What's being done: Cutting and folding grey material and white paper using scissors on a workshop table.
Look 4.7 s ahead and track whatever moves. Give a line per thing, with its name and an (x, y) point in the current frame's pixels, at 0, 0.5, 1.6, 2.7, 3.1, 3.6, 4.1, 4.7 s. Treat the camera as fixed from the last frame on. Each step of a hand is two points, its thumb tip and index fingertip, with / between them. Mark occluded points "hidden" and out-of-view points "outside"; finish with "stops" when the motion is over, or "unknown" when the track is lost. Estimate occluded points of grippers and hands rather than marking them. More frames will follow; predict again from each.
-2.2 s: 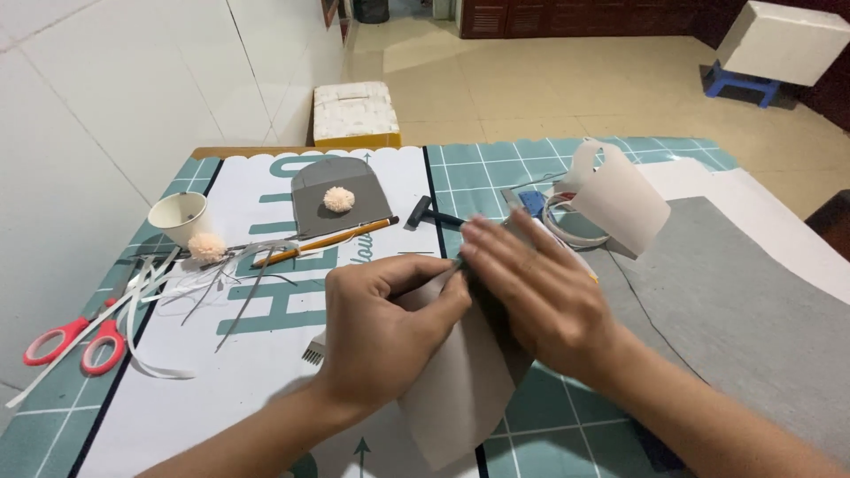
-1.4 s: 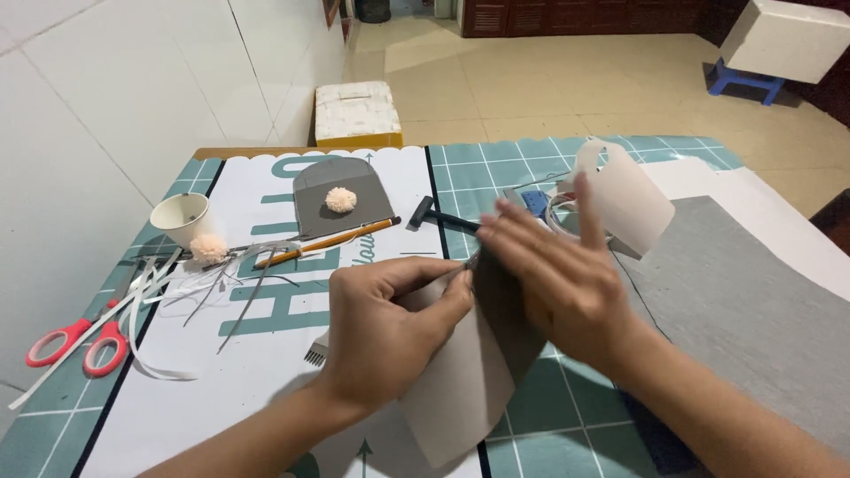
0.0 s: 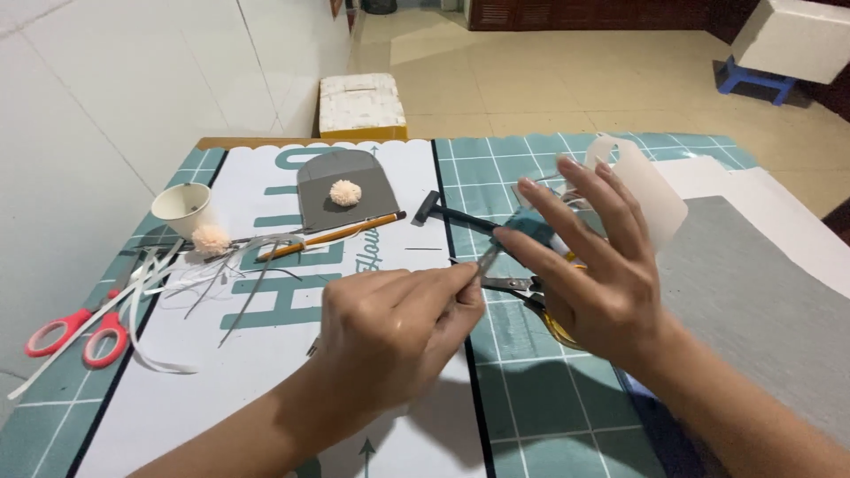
grey stitched pouch with flap: (478, 268) (476, 342) (480, 350) (477, 271) (463, 289) (468, 343) (481, 347) (473, 333)
small grey sandpaper piece: (529, 224) hidden hidden (521, 244) hidden hidden hidden hidden
right hand: (520, 250)/(495, 237) (522, 259)/(488, 236) (524, 264)/(493, 240) (519, 262)/(495, 249) (513, 284)/(485, 268) (516, 271)/(484, 252) (524, 262)/(487, 244) (525, 260)/(497, 242)

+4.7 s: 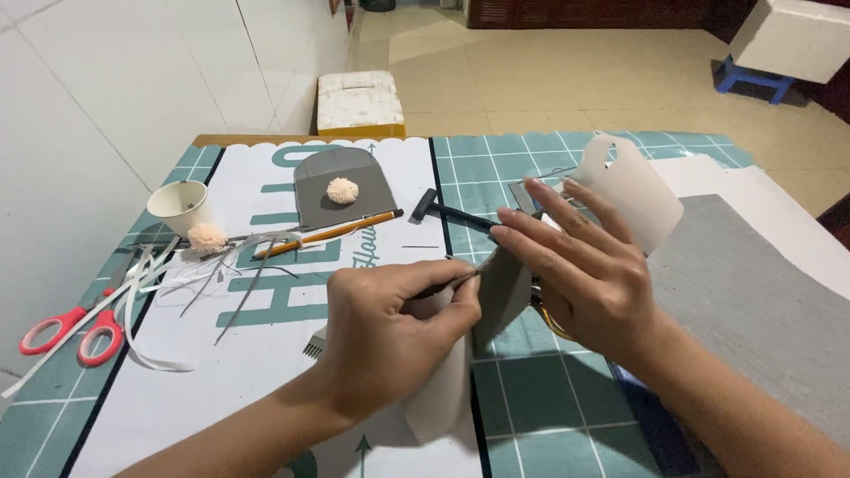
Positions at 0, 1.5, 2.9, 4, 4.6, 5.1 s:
grey stitched pouch with flap: (471, 332) (478, 360) (482, 335) (483, 356) stops
right hand: (524, 258)/(496, 241) (514, 286)/(483, 261) (523, 270)/(495, 258) (518, 280)/(489, 253) (518, 272)/(488, 252) (535, 283)/(494, 252)

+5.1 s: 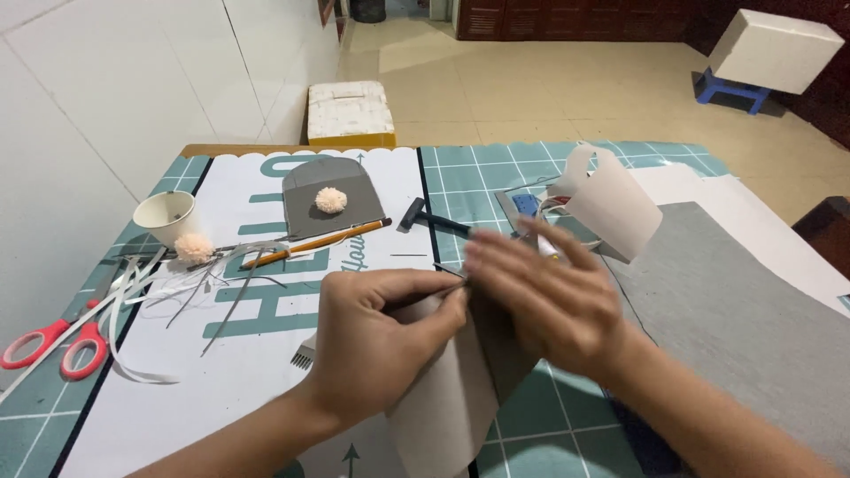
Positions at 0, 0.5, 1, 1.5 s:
grey stitched pouch with flap: (467, 369) (488, 363) (486, 365) (482, 369)
small grey sandpaper piece: hidden (554, 214) (561, 219) (540, 227)
left hand: (461, 295)/(464, 283) (461, 290)/(460, 281) (465, 308)/(478, 290) (476, 342)/(488, 314)
right hand: (516, 291)/(477, 261) (570, 202)/(545, 198) (582, 214)/(562, 202) (557, 227)/(532, 217)

